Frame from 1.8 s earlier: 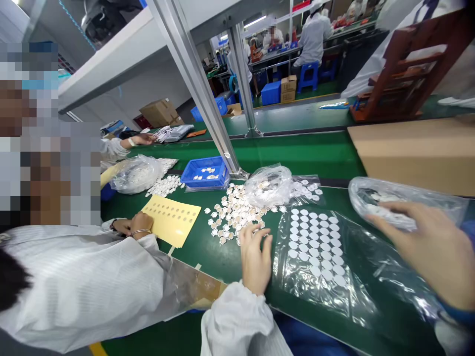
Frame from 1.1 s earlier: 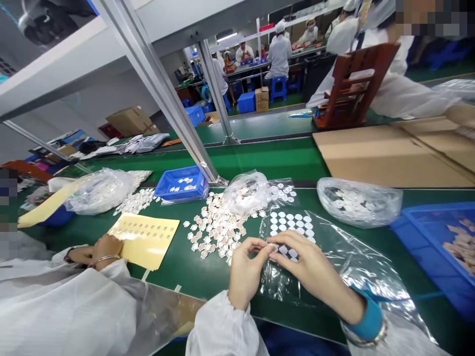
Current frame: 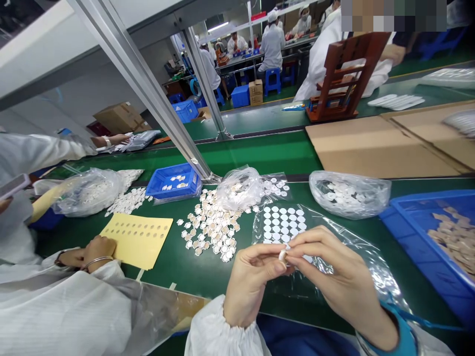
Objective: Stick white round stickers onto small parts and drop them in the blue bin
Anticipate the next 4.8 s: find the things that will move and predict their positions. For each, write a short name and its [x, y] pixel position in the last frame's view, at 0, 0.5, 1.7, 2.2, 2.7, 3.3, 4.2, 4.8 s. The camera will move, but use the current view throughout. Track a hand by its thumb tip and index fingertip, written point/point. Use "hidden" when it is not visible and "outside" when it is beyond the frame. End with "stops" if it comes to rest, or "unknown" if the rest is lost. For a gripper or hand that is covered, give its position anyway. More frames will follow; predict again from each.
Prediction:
small white flower-shaped part: [283, 256] [287, 260] [282, 254] [292, 255] [296, 238] [300, 238] [296, 248] [299, 249]
white round sticker: hidden hidden hidden hidden hidden [311, 266] [303, 257] [302, 254]
left hand: [290, 263]/[284, 247] [294, 268]/[288, 253] [285, 256]/[283, 246] [289, 253]/[288, 245] [293, 237]/[293, 233] [298, 236]/[298, 233] [291, 250]/[297, 241] [296, 249]/[306, 240]
right hand: [293, 255]/[289, 258] [297, 262]/[295, 267] [312, 268]/[313, 278] [320, 271]/[322, 278] [370, 267]/[368, 265] [315, 271]/[312, 270] [308, 259]/[303, 252] [307, 257]/[301, 249]

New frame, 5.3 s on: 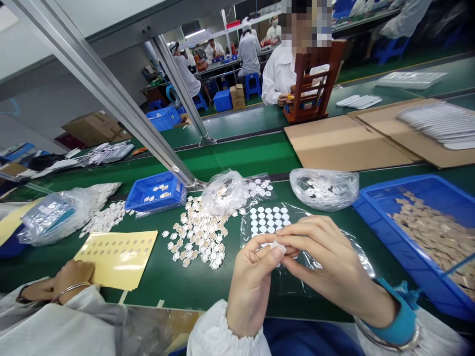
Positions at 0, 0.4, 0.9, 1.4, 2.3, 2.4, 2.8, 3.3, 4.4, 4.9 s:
left hand: [281, 245]/[282, 239] [284, 247]/[282, 240] [241, 238]/[245, 235] [228, 235]/[228, 235] [263, 248]/[261, 251] [262, 249]/[260, 242] [264, 255]/[264, 243] [268, 258]/[267, 246] [265, 256]/[266, 245] [261, 247]/[263, 238]
right hand: [285, 253]/[277, 243] [285, 252]/[278, 244] [307, 205]/[310, 193] [290, 216]/[291, 205] [264, 244]/[258, 245] [266, 245]/[262, 242] [270, 251]/[266, 252] [273, 252]/[270, 255] [275, 257]/[275, 266] [289, 261]/[291, 270]

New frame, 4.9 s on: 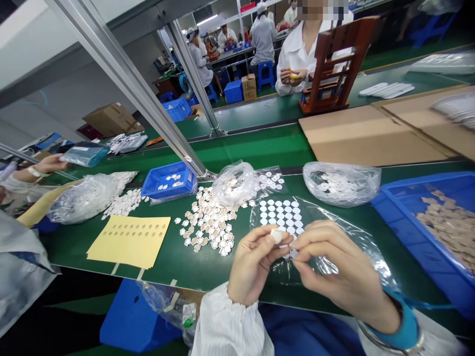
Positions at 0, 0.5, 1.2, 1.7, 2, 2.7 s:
small white flower-shaped part: [276, 236] [284, 228] [288, 227] [289, 233] [299, 244] [303, 244]
white round sticker: hidden hidden hidden [301, 259] [303, 248] [306, 246]
left hand: [273, 235]/[275, 228] [280, 226]/[283, 223] [282, 225]/[286, 224] [283, 229]/[287, 224] [296, 245]/[302, 238] [299, 244]/[307, 238]
right hand: [302, 250]/[304, 258] [335, 251]/[333, 250] [295, 262]/[289, 260] [303, 262]/[299, 254] [305, 250]/[300, 240] [307, 250]/[303, 240]

